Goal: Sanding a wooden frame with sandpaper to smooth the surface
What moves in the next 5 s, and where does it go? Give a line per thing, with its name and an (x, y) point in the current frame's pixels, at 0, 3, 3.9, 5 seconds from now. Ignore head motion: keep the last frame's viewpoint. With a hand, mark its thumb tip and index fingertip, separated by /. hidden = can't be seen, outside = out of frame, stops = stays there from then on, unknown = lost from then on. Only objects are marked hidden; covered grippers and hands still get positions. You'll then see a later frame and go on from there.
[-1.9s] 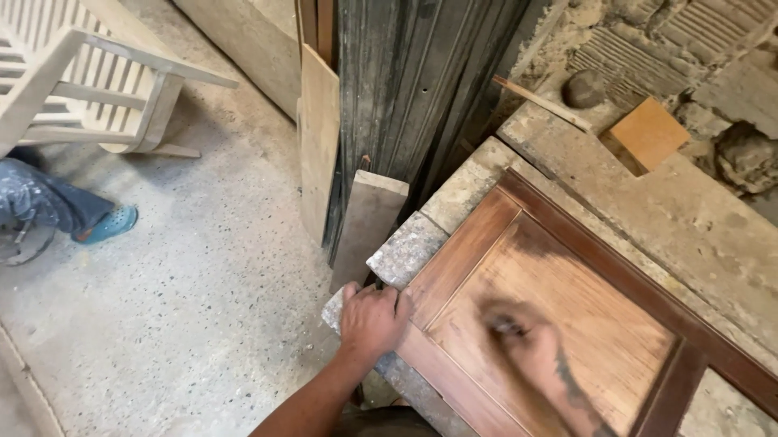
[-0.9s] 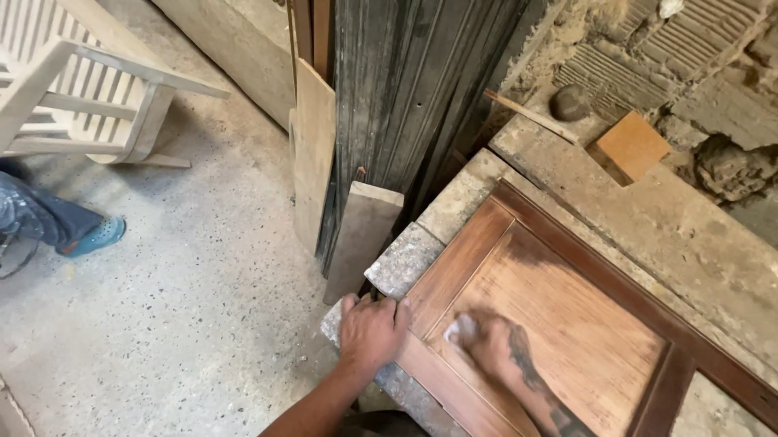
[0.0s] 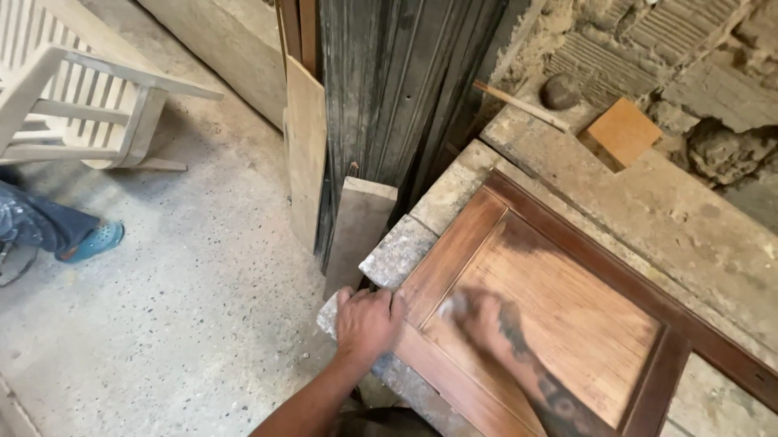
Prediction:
small folded piece of sandpaper: (452, 307) outside outside (430, 406)
wooden door frame with panel: (608, 334) outside stops
left hand: (399, 297)/(388, 315) (413, 358)/(403, 347) (476, 363)/(469, 334) (474, 362)/(462, 338)
right hand: (455, 313)/(461, 318) outside outside (432, 409)/(431, 394)

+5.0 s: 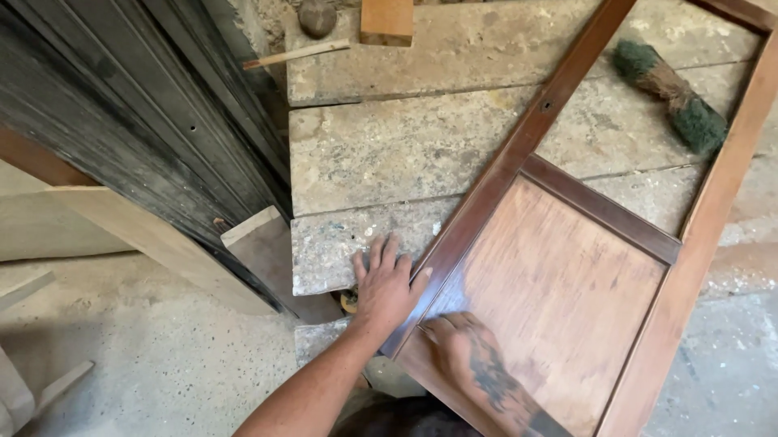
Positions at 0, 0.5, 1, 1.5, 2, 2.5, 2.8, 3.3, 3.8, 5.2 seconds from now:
small folded piece of sandpaper: (428, 331) (444, 343) (430, 329) (464, 358) (530, 407) (470, 385) (427, 357) (422, 344) (524, 429) (512, 432)
right hand: (431, 332)/(422, 324) (449, 346)/(444, 345) (436, 334)/(428, 331) (461, 357)/(454, 348) (513, 400)/(514, 394) (468, 393)/(469, 364) (424, 355)/(427, 343) (420, 354)/(415, 341) (522, 425)/(525, 401) outside/(516, 404)

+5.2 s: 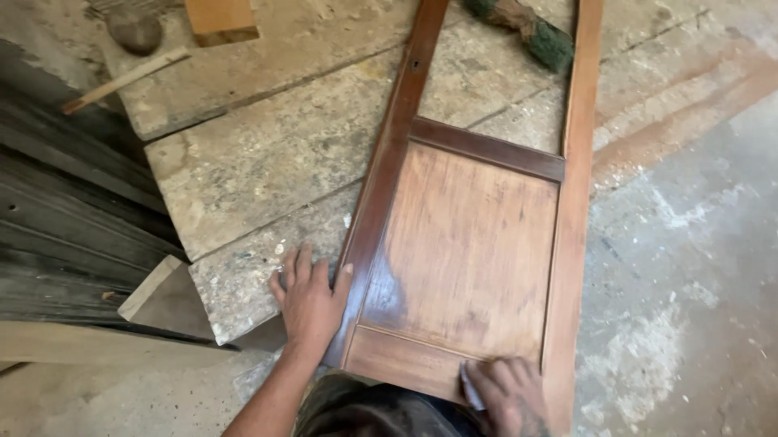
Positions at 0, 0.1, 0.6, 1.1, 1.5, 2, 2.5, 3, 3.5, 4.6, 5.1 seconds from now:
small folded piece of sandpaper: (470, 387) (450, 377) (391, 353) (419, 364) (403, 308) (374, 303) (373, 311) (383, 319) (375, 312) (374, 316) (366, 317)
right hand: (461, 399)/(467, 360) (461, 389)/(445, 351) (400, 357)/(387, 335) (428, 371)/(408, 345) (390, 315)/(392, 305) (367, 302)/(369, 307) (371, 318)/(372, 324) (376, 321)/(362, 311) (365, 309)/(357, 307) (368, 327)/(358, 320) (367, 324)/(354, 328)

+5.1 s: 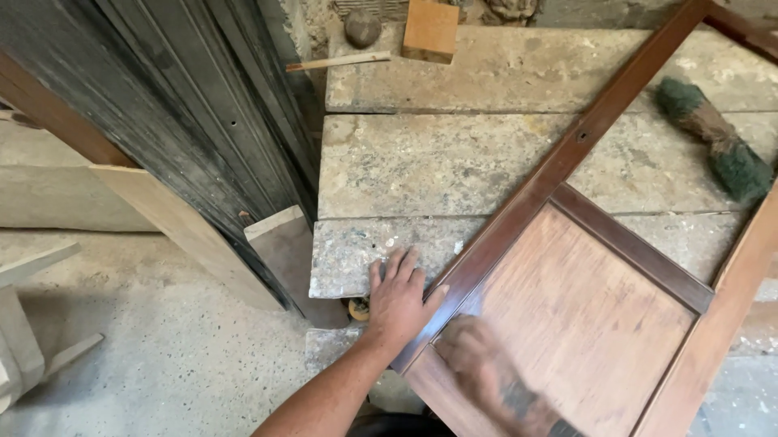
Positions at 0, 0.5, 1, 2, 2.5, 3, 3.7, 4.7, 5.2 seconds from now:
small folded piece of sandpaper: (450, 342) (456, 343) (497, 293) (509, 259) (494, 305) (467, 340) (449, 337) (485, 400) (468, 341)
right hand: (448, 349)/(433, 346) (460, 336)/(445, 329) (494, 304)/(482, 293) (518, 263)/(516, 258) (487, 306)/(477, 293) (471, 341)/(460, 329) (453, 352)/(436, 338) (486, 401)/(471, 380) (454, 339)/(453, 348)

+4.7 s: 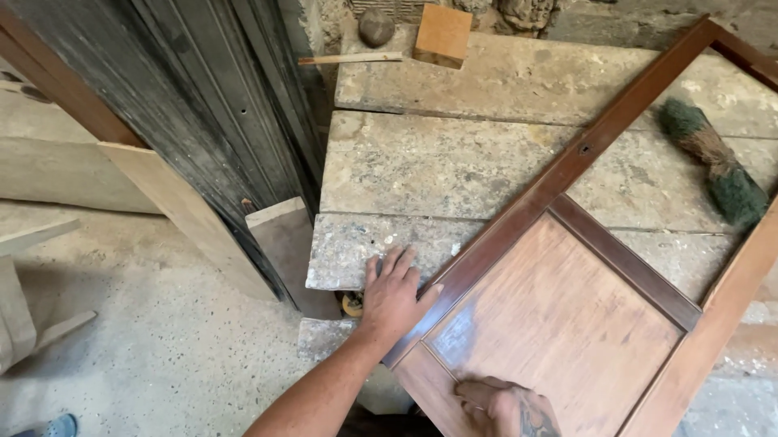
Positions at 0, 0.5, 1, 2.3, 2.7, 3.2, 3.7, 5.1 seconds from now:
small folded piece of sandpaper: (468, 402) (456, 343) (440, 340) (470, 416) (447, 407) (449, 357) (424, 357) (423, 353)
left hand: (438, 288)/(416, 282) (438, 288)/(414, 280) (437, 288)/(414, 279) (460, 406)/(448, 429) (433, 402)/(420, 428) (389, 331)/(381, 349) (389, 312)/(382, 321) (388, 309)/(380, 324)
right hand: (469, 403)/(456, 382) (442, 340)/(441, 349) (434, 342)/(427, 344) (466, 436)/(458, 380) (433, 408)/(427, 399) (435, 347)/(427, 347) (436, 361)/(421, 350) (431, 361)/(422, 347)

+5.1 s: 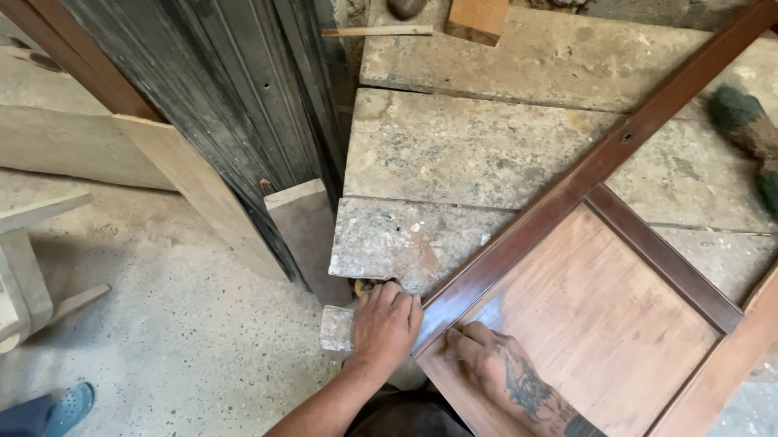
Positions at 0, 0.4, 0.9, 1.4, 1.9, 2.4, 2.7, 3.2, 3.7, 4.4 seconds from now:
small folded piece of sandpaper: (452, 345) (460, 357) (473, 338) (470, 344) (476, 347) (473, 339) (471, 335) (501, 369) (516, 375) (502, 379)
right hand: (460, 353)/(451, 339) (462, 354)/(452, 341) (474, 342)/(450, 337) (473, 341)/(451, 342) (457, 344)/(453, 344) (457, 338)/(453, 337) (456, 338)/(453, 336) (477, 363)/(474, 362) (497, 373)/(496, 357) (508, 386)/(483, 370)

